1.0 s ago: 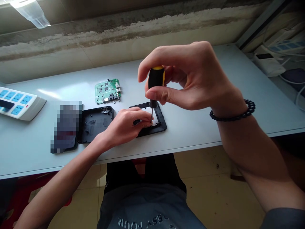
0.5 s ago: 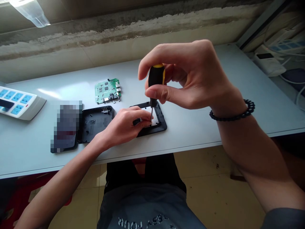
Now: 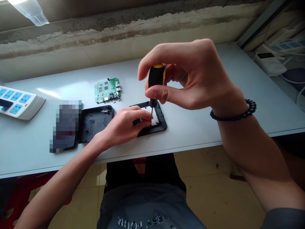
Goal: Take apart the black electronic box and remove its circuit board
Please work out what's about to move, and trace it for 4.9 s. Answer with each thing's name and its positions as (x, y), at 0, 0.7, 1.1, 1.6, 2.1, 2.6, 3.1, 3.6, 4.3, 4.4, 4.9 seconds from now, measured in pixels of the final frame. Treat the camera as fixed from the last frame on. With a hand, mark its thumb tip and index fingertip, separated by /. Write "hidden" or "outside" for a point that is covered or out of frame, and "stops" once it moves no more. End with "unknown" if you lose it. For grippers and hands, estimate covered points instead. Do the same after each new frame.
black and yellow screwdriver: (155, 87) (156, 89) (156, 90) (157, 90) (159, 99) (153, 109) (159, 106) (158, 106) (160, 104) (158, 104) (156, 99)
left hand: (148, 122)/(152, 122) (148, 121)/(151, 123) (149, 123)/(152, 124) (146, 122)/(151, 123) (146, 122)/(150, 123) (143, 120)/(149, 120) (148, 136)/(152, 117) (149, 135)/(149, 117) (150, 136)/(143, 117) stops
right hand: (145, 96)/(147, 88) (149, 97)/(148, 92) (149, 97)/(147, 92) (147, 102)/(151, 93) (141, 104)/(152, 100) (141, 118)/(151, 114) (145, 103)/(151, 108) (151, 109)/(156, 112) (145, 109)/(165, 106) (151, 106)/(160, 107) (144, 103)/(154, 99)

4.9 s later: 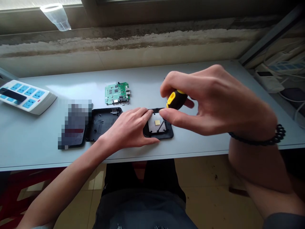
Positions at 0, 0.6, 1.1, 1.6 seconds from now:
black and yellow screwdriver: (173, 106) (174, 114) (173, 109) (169, 114)
right hand: (163, 108)/(170, 105) (158, 117)/(172, 119) (152, 113)/(181, 110) (161, 119)/(156, 115)

